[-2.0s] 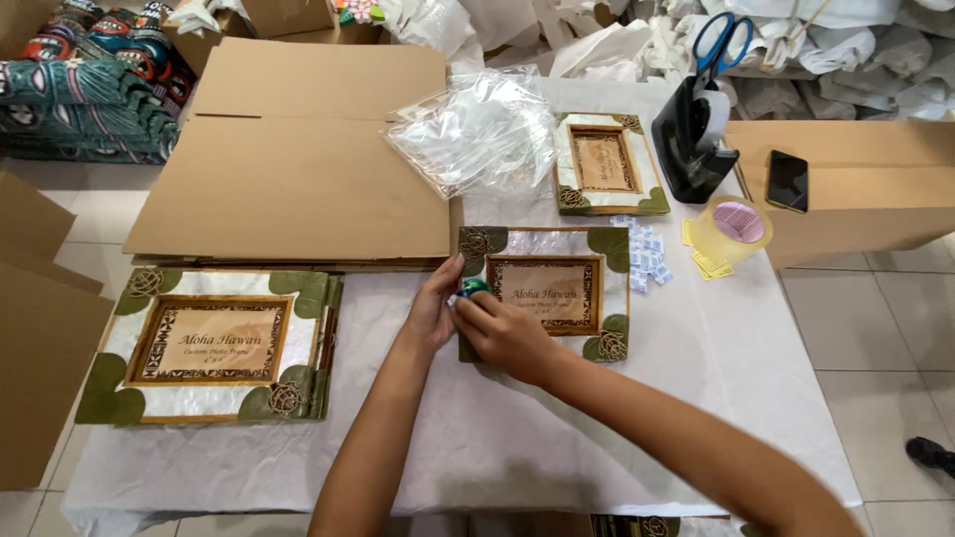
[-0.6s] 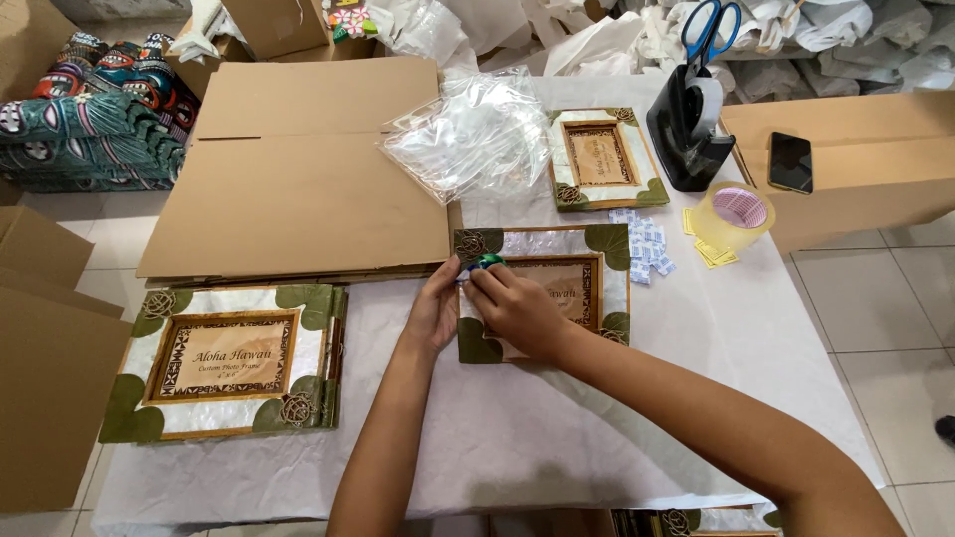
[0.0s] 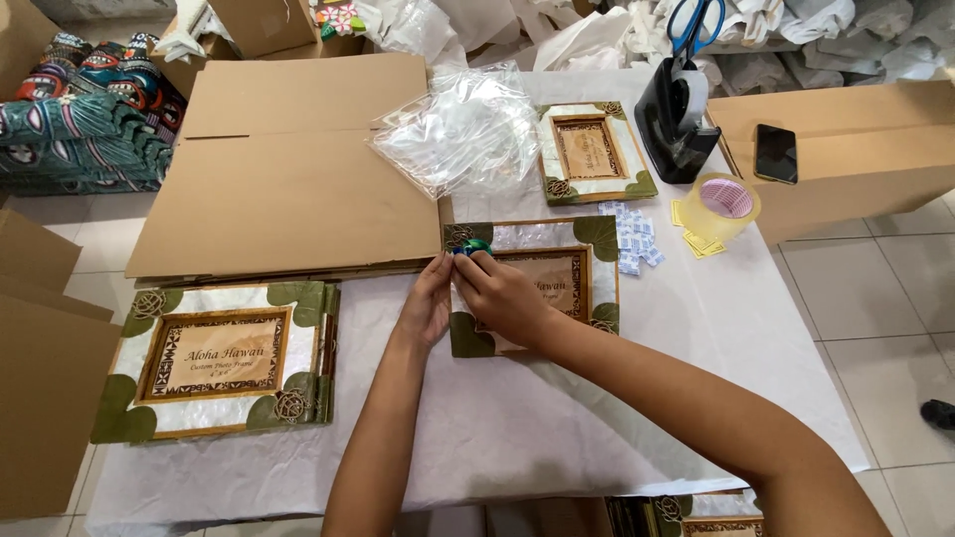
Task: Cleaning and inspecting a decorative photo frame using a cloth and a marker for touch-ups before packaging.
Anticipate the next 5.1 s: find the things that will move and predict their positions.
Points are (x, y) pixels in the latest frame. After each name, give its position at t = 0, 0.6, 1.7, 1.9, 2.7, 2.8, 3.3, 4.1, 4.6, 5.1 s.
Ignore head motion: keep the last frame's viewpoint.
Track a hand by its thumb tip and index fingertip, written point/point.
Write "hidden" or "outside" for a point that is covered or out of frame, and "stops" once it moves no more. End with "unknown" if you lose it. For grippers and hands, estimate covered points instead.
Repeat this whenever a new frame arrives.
small blue-green patterned cloth: (472, 248) (492, 223) (525, 236) (523, 223) (565, 232) (548, 231) (571, 229) (556, 225) (601, 232) (551, 243)
right hand: (469, 275)/(457, 271) (488, 246)/(478, 240) (517, 258)/(510, 249) (514, 243)/(507, 237) (557, 248)/(554, 243) (535, 250)/(531, 242) (567, 245)/(561, 232) (541, 248)/(535, 233) (592, 243)/(589, 236) (541, 264)/(544, 250)

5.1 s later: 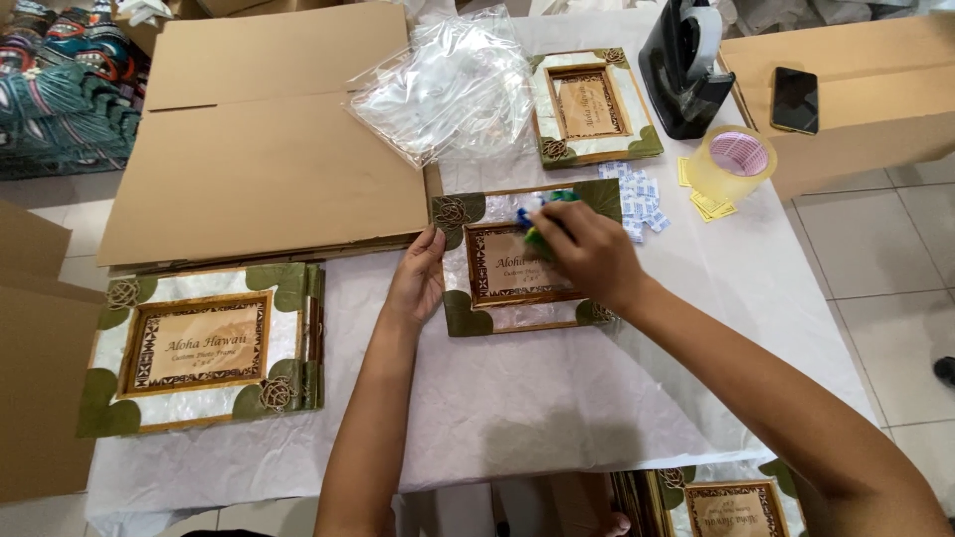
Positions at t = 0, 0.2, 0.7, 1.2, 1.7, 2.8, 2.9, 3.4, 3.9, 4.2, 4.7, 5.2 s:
small blue-green patterned cloth: (543, 213) (488, 215) (530, 198) (584, 201) (578, 216) (519, 285) (506, 288) (497, 285) (566, 274) (561, 270) (494, 276) (554, 263)
left hand: (435, 236)/(439, 222) (436, 236)/(441, 222) (435, 237)/(437, 225) (444, 233)/(446, 219) (444, 235)/(444, 223) (443, 231)/(442, 219) (439, 227)/(439, 217) (446, 222)/(447, 206) (437, 232)/(442, 216) (439, 224)/(441, 209) (453, 211)/(446, 203) (447, 216)/(440, 208)
right hand: (532, 237)/(535, 222) (488, 241)/(482, 229) (522, 218)/(508, 202) (590, 210)/(583, 198) (581, 223)/(578, 223) (522, 320)/(504, 300) (512, 322)/(492, 305) (502, 327)/(481, 301) (544, 315)/(548, 290) (537, 310)/(546, 283) (478, 328)/(474, 291) (513, 322)/(535, 268)

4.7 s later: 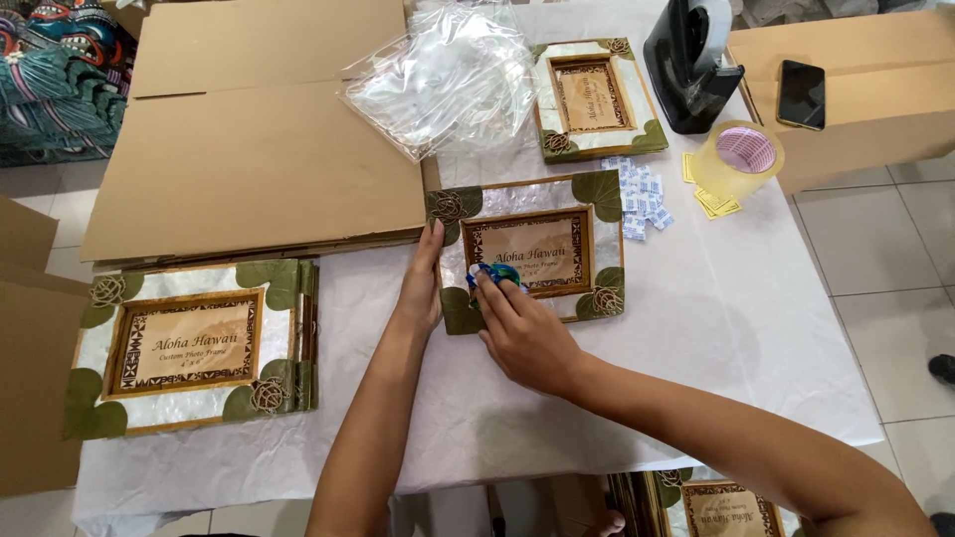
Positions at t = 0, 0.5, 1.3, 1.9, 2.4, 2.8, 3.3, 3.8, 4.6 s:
small blue-green patterned cloth: (492, 276) (554, 263) (498, 255) (558, 242) (489, 240) (557, 234) (519, 232) (489, 233) (560, 237)
right hand: (476, 329)/(471, 291) (512, 324)/(535, 268) (458, 328)/(468, 262) (506, 295)/(531, 239) (452, 307)/(458, 248) (511, 279)/(534, 227) (473, 285)/(490, 231) (456, 294)/(463, 238) (523, 273)/(542, 229)

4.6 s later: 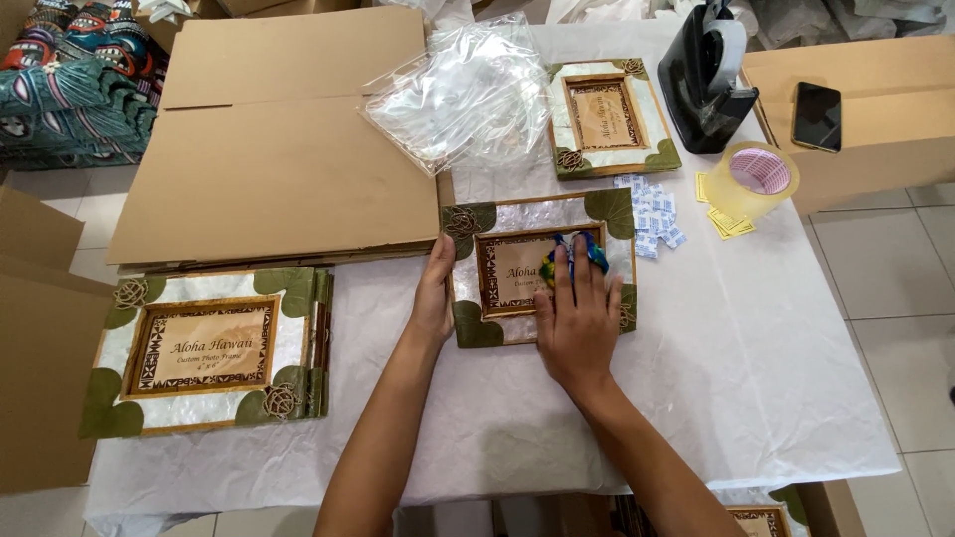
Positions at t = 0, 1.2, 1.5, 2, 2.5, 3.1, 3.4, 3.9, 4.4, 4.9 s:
small blue-green patterned cloth: (575, 255) (578, 292) (575, 289) (558, 297) (534, 295) (519, 301) (553, 299) (503, 301) (562, 301) (541, 284)
right hand: (536, 291)/(556, 247) (582, 297)/(575, 292) (568, 297)/(567, 279) (572, 305)/(568, 287) (531, 319)/(529, 291) (510, 332)/(508, 310) (552, 315)/(557, 306) (494, 345)/(483, 312) (564, 307)/(568, 304) (523, 322)/(525, 287)

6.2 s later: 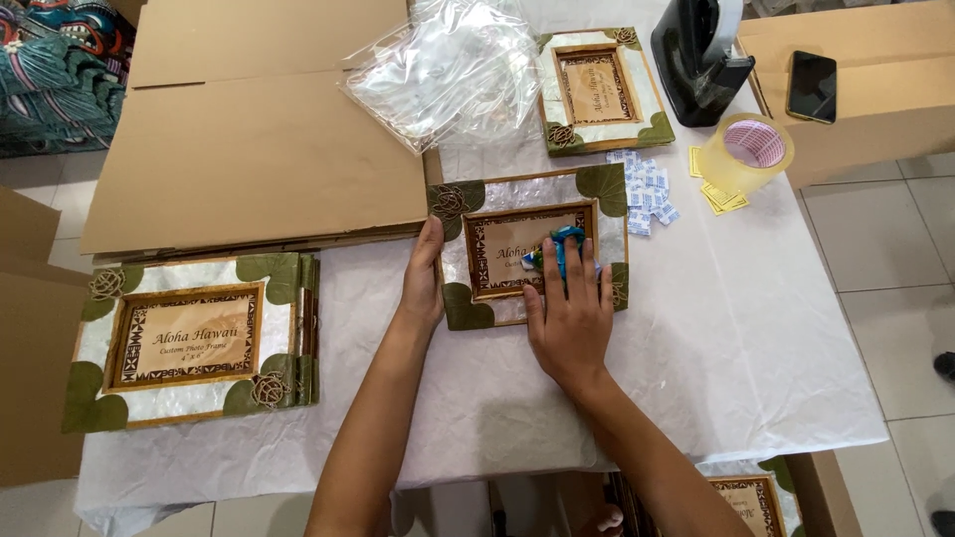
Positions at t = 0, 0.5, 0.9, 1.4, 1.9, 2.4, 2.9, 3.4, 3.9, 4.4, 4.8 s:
small blue-green patterned cloth: (555, 246) (492, 247) (551, 231) (549, 233) (499, 247) (516, 245) (535, 240) (485, 248) (503, 247) (546, 260) (537, 281)
right hand: (524, 287)/(544, 241) (465, 305)/(473, 250) (526, 267)/(542, 222) (511, 270)/(534, 224) (468, 299)/(471, 248) (494, 284)/(491, 240) (491, 282)/(519, 230) (458, 301)/(464, 246) (482, 284)/(490, 232) (559, 269)/(550, 246) (531, 296)/(535, 282)

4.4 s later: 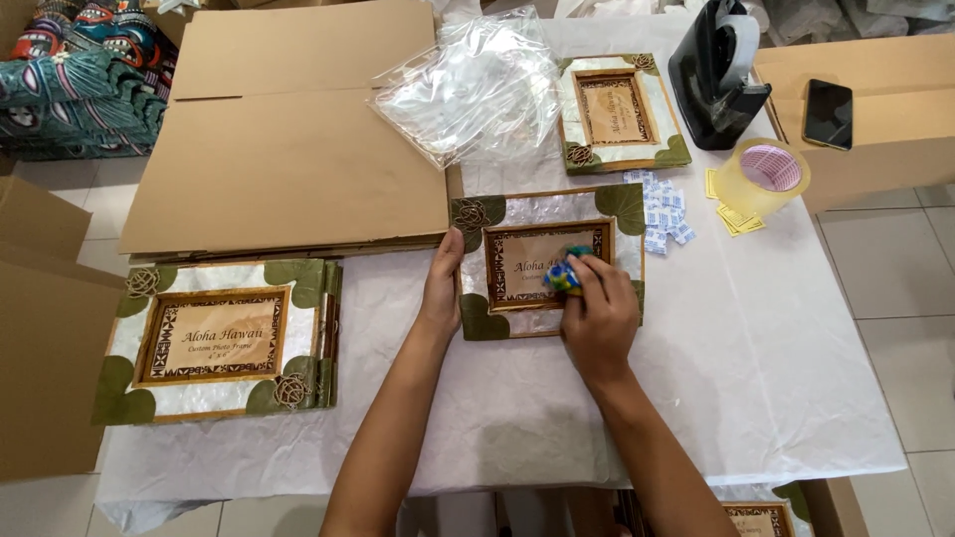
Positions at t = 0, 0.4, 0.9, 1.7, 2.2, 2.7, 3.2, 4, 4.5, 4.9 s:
small blue-green patterned cloth: (564, 273) (555, 294) (503, 311) (503, 315) (549, 316) (560, 310) (529, 292) (582, 277) (605, 303) (617, 296)
left hand: (471, 226)/(466, 211) (468, 226)/(466, 209) (473, 221)/(467, 206) (472, 221)/(466, 207) (469, 227)/(466, 209) (465, 223)/(458, 207) (462, 223)/(463, 206) (456, 222)/(454, 202) (440, 235)/(443, 217) (464, 366)/(475, 343)
right hand: (576, 282)/(568, 259) (548, 308)/(552, 294) (489, 333)/(488, 293) (498, 318)/(492, 305) (555, 306)/(556, 302) (561, 309)/(557, 296) (508, 331)/(500, 299) (572, 296)/(590, 256) (618, 281)/(617, 271) (643, 278)/(625, 287)

